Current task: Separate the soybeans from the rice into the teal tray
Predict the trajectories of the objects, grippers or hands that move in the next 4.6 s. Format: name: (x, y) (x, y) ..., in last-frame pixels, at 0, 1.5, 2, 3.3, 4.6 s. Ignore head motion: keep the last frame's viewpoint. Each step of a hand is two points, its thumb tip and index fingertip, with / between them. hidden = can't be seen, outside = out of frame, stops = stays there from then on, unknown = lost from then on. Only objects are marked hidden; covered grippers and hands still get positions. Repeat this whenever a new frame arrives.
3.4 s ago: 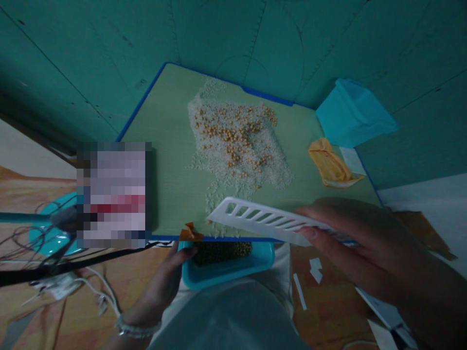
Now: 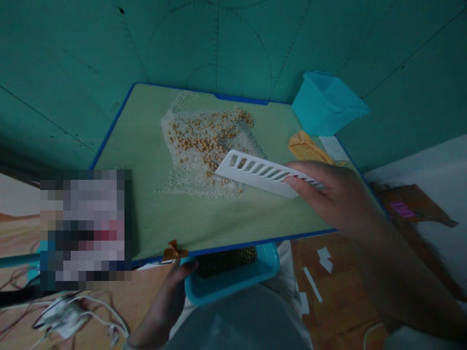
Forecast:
white slotted plastic scraper: (266, 175) (301, 233) (273, 206) (206, 188) (249, 193)
teal tray with beans: (231, 271) (237, 273) (232, 271) (205, 274) (220, 271)
left hand: (195, 258)/(200, 242) (200, 259)/(205, 245) (195, 259)/(199, 243) (169, 261)/(172, 246) (184, 260)/(187, 255)
right hand: (288, 180)/(276, 173) (321, 221)/(318, 217) (290, 196)/(288, 193) (218, 172)/(213, 166) (263, 179)/(262, 173)

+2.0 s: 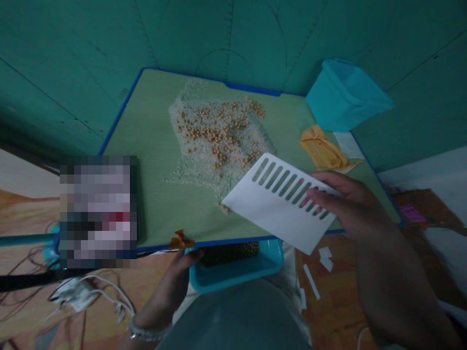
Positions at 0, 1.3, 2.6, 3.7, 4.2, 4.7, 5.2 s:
white slotted plastic scraper: (283, 201) (215, 179) (259, 187) (250, 192) (244, 199) (252, 204) (294, 246)
teal tray with beans: (236, 263) (210, 264) (225, 263) (226, 263) (225, 263) (226, 264) (231, 266)
left hand: (200, 249)/(204, 234) (175, 250)/(177, 235) (190, 250)/(192, 245) (191, 252)/(196, 238) (191, 250)/(192, 246) (190, 252)/(197, 239) (196, 252)/(198, 245)
right hand: (302, 192)/(299, 188) (229, 162)/(223, 156) (275, 172)/(273, 166) (263, 176)/(262, 168) (257, 184)/(253, 174) (269, 188)/(264, 180) (354, 245)/(330, 239)

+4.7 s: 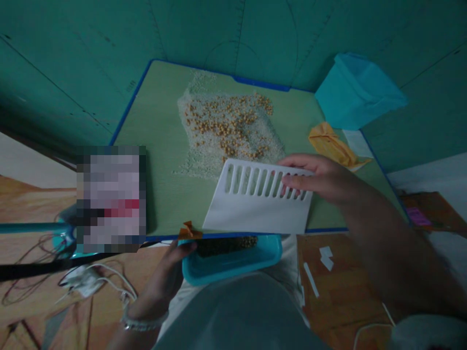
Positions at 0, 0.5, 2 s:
white slotted plastic scraper: (260, 197) (302, 240) (259, 113)
teal tray with beans: (231, 256) (236, 258) (250, 255)
left hand: (197, 243)/(203, 231) (202, 243)/(204, 237) (208, 245)/(211, 224)
right hand: (278, 182)/(272, 175) (363, 240)/(340, 233) (284, 97)/(278, 93)

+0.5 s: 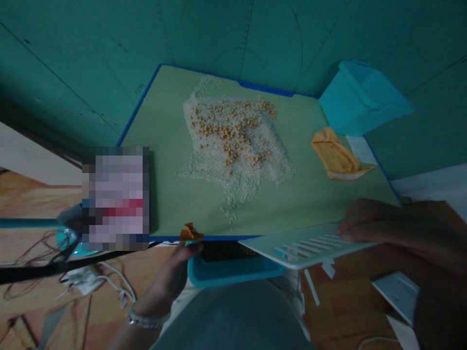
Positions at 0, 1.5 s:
white slotted plastic scraper: (303, 246) (263, 118)
teal tray with beans: (236, 262) (250, 258)
left hand: (203, 245)/(205, 238) (208, 247)/(212, 226)
right hand: (365, 249)/(342, 240) (289, 104)/(283, 99)

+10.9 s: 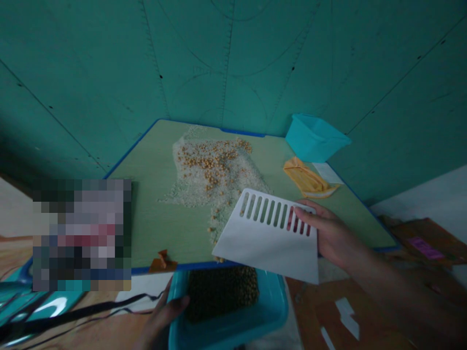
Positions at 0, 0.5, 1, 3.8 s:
white slotted plastic scraper: (271, 233) (271, 232) (274, 240) (264, 214)
teal tray with beans: hidden hidden (227, 304) (217, 305)
right hand: (290, 208)/(291, 211) (289, 206)/(289, 207) (292, 210)/(292, 212) (285, 190)/(287, 192)

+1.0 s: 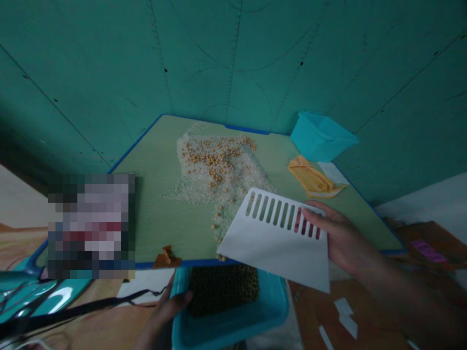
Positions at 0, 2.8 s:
white slotted plastic scraper: (279, 238) (269, 212)
teal tray with beans: (230, 300) (220, 301)
left hand: (188, 282)/(195, 262) (177, 288)/(184, 266)
right hand: (298, 209)/(298, 211) (292, 188)/(293, 190)

